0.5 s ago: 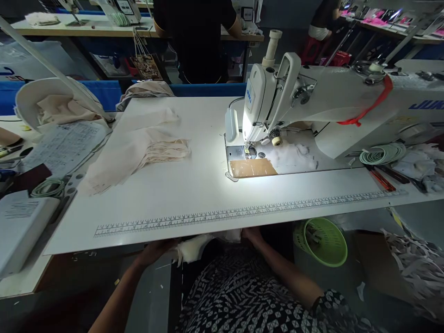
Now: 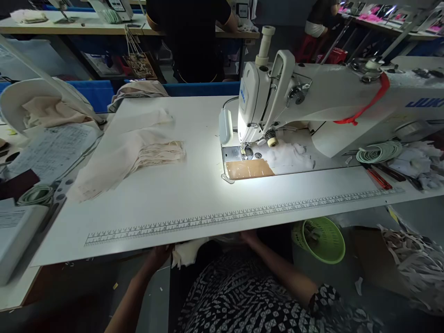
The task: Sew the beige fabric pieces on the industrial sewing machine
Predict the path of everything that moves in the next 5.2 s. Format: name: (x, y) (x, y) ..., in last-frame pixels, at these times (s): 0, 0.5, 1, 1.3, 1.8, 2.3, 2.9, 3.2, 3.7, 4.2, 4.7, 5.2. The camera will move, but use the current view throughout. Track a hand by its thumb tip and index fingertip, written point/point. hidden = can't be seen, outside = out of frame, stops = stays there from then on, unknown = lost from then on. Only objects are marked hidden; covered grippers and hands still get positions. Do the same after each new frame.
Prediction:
sheer beige fabric panel: (123, 157) (123, 157) (123, 157) (123, 157) (123, 157) (123, 157) (115, 153) (115, 156) (115, 156) (116, 152) (121, 153) (161, 179)
small white fabric piece: hidden hidden (289, 151) (284, 156) (298, 151) (296, 150) (295, 151) (294, 152) (293, 153) (294, 153) (292, 153) (236, 168)
right hand: (233, 224)/(234, 228) (292, 183)/(286, 188) (290, 158)/(289, 158) (293, 160)/(289, 161) (302, 155)/(298, 157) (301, 155)/(296, 156) (300, 157)/(294, 158) (300, 157)/(294, 158) (298, 158)/(293, 158) (298, 158)/(293, 158) (299, 158)/(294, 157) (240, 184)/(237, 177)

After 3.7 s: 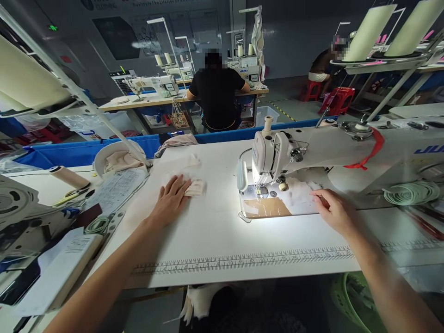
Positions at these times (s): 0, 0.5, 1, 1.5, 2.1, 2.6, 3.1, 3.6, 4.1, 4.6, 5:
sheer beige fabric panel: (154, 194) (156, 191) (159, 192) (185, 216) (208, 229) (212, 230) (211, 231) (211, 229) (214, 228) stops
small white fabric piece: (309, 191) (310, 192) (308, 192) (252, 207) (254, 202) stops
left hand: (187, 195)/(192, 181) (191, 187)/(192, 187) (191, 186)/(191, 190) (213, 191)/(210, 195) (253, 199)/(245, 207) unknown
right hand: (315, 197)/(310, 197) (315, 198)/(310, 197) (316, 198)/(310, 196) (256, 224)/(254, 216) (257, 216)/(257, 215) (262, 214)/(260, 215) (263, 212)/(256, 205) (263, 213)/(259, 209) (266, 210)/(264, 211) (263, 212)/(260, 212) (263, 211)/(257, 207)

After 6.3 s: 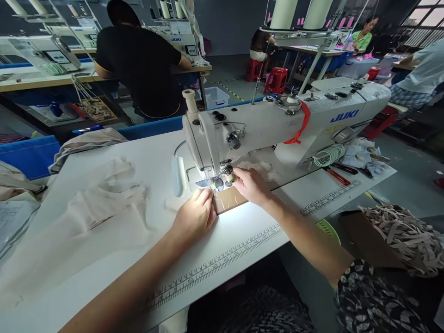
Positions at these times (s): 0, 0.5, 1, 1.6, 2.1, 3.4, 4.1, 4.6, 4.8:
sheer beige fabric panel: (173, 231) (170, 237) (165, 248) (134, 281) (127, 289) (147, 234) stops
small white fabric piece: (221, 188) (217, 188) (198, 200) (204, 215) (213, 203) (212, 196) (214, 195) (215, 195) (217, 189)
left hand: (212, 204)/(214, 194) (203, 196)/(207, 190) (189, 203)/(182, 212) (154, 256)/(151, 264) (148, 238)/(165, 230) (208, 197)/(203, 201) (208, 197)/(204, 202) (211, 214)/(217, 201) (210, 209)/(216, 197)
right hand: (225, 175)/(229, 182) (229, 178)/(231, 187) (199, 209)/(208, 203) (210, 210)/(213, 217) (231, 200)/(224, 204) (220, 205)/(218, 204) (223, 201)/(216, 200) (222, 203)/(215, 199) (227, 194)/(220, 193)

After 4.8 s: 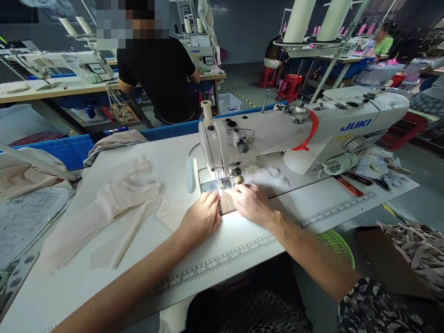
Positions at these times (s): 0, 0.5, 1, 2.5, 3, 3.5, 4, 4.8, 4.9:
sheer beige fabric panel: (160, 226) (157, 225) (157, 224) (190, 305) hidden hidden hidden (174, 315) (174, 315)
sheer beige fabric panel: (97, 209) (97, 209) (97, 209) (97, 209) (97, 209) (97, 209) (97, 209) (97, 209) (86, 216)
small white fabric piece: hidden hidden hidden hidden hidden (260, 178) (263, 173) (270, 173) (270, 171)
right hand: (234, 195)/(227, 194) (238, 193)/(230, 195) (234, 178)/(237, 188) (225, 283)/(225, 286) (240, 290)/(237, 290) (269, 178)/(266, 180) (268, 179)/(267, 179) (276, 177)/(272, 176) (276, 176)/(272, 176)

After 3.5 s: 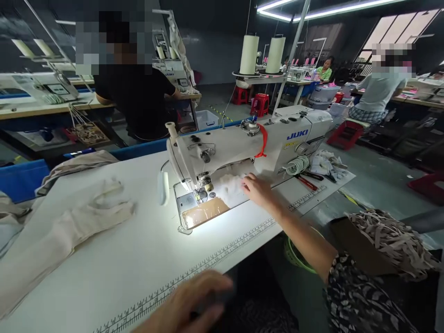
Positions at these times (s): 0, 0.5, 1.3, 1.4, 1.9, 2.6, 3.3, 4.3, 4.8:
sheer beige fabric panel: (59, 236) (59, 236) (59, 236) (40, 250) (73, 260) (142, 260) (146, 258) (152, 251) (153, 250)
small white fabric piece: (236, 185) (238, 181) (244, 179) (244, 178) (232, 191) (195, 212) (196, 210) (204, 202) (204, 200)
right hand: (243, 184)/(242, 186) (242, 185)/(241, 186) (248, 182)/(246, 182) (248, 182)/(246, 182) (236, 193)/(229, 194) (199, 220)/(203, 220) (206, 214)/(201, 215) (214, 199)/(211, 202) (212, 197)/(212, 202)

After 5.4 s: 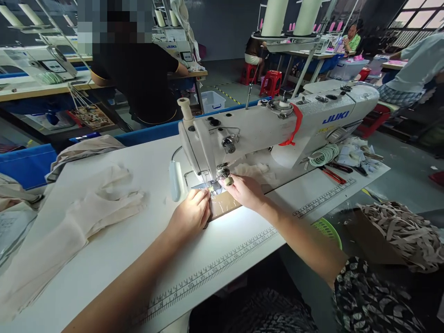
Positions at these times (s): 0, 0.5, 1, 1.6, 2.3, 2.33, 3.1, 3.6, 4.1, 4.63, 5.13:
sheer beige fabric panel: (169, 236) (162, 240) (162, 254) (123, 272) (114, 275) (122, 274) (155, 238) (158, 237) (153, 239) (147, 241) (149, 236)
small white fabric piece: (218, 190) (206, 192) (194, 207) (205, 213) (207, 218) (206, 218) (210, 199) (212, 197) (213, 198) (214, 192) (217, 190)
left hand: (208, 203)/(215, 195) (195, 197)/(196, 201) (189, 213)/(186, 222) (139, 223)/(139, 227) (122, 226)/(118, 239) (140, 228)/(135, 240) (206, 198)/(202, 203) (203, 199)/(201, 203) (203, 201)/(207, 203) (209, 209)/(216, 200) (211, 206)/(216, 198)
right hand: (222, 181)/(224, 185) (225, 189)/(226, 196) (197, 206)/(201, 207) (215, 201)/(213, 208) (225, 213)/(221, 216) (223, 215)/(220, 216) (216, 207)/(217, 206) (222, 202)/(219, 203) (219, 203)/(216, 203) (226, 195)/(219, 195) (228, 190)/(223, 192)

